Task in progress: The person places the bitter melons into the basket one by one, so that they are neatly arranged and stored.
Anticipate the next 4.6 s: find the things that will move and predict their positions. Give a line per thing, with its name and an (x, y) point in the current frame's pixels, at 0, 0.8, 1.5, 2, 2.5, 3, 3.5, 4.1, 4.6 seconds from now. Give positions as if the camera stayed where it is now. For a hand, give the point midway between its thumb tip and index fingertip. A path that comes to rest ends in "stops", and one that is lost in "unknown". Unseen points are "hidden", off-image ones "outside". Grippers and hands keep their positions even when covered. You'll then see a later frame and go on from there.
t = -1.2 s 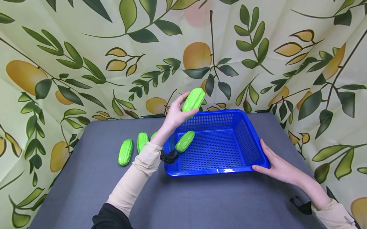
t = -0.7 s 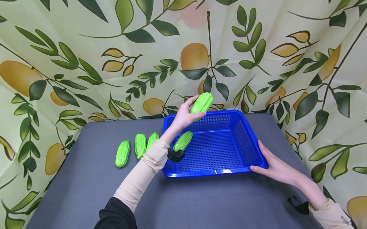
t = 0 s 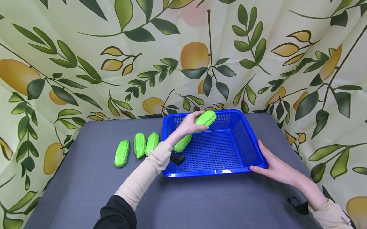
green bitter melon: (204, 120) (203, 132) (200, 137) (197, 137) (197, 137) (196, 140) (196, 140) stops
left hand: (208, 119) (208, 131) (205, 137) (202, 137) (201, 137) (202, 136) (208, 132) (202, 130) (201, 130)

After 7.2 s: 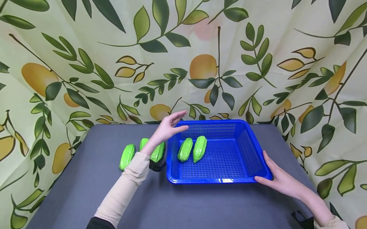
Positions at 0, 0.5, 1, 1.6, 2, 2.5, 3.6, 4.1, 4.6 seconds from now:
left hand: (188, 119) (172, 115) (148, 116) (130, 122) (122, 138) (121, 147) (124, 160) (126, 161) (127, 158)

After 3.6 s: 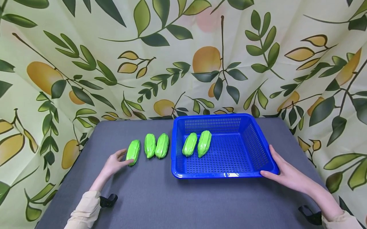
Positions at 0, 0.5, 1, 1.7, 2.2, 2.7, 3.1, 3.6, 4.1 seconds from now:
green bitter melon: (133, 153) (133, 152) (134, 151) (134, 153) (128, 147) (127, 140) (128, 136) (136, 128) (140, 125)
left hand: (130, 156) (132, 156) (133, 154) (132, 155) (127, 149) (125, 142) (126, 139) (135, 130) (138, 127)

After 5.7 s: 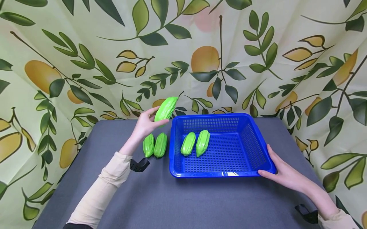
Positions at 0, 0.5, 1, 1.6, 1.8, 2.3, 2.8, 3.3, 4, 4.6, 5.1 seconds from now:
green bitter melon: (166, 110) (176, 107) (188, 106) (205, 103) (211, 99) (219, 96) (218, 121) (222, 131) (220, 137) (219, 139) (219, 141)
left hand: (165, 113) (177, 109) (189, 108) (207, 105) (212, 102) (220, 99) (221, 123) (224, 133) (222, 138) (221, 142) (222, 142)

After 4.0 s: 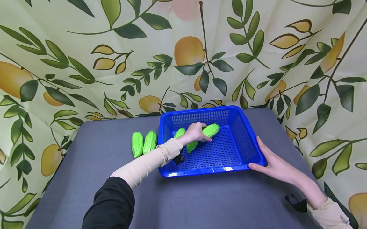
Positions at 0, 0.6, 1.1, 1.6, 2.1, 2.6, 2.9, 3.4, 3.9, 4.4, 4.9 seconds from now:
green bitter melon: (209, 132) (208, 135) (209, 137) (208, 137) (202, 136) stops
left hand: (212, 133) (211, 137) (212, 137) (218, 132) (212, 130) (212, 126) (210, 120) (201, 113) (193, 111) (184, 109) unknown

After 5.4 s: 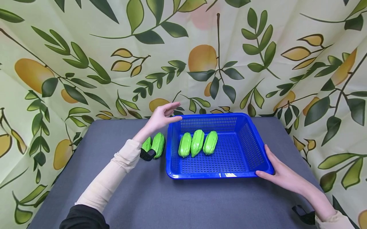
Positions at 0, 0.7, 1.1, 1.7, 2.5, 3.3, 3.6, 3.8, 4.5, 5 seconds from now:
left hand: (182, 110) (167, 109) (158, 108) (137, 108) (138, 128) (140, 140) (141, 144) (142, 145) (146, 146) (149, 142)

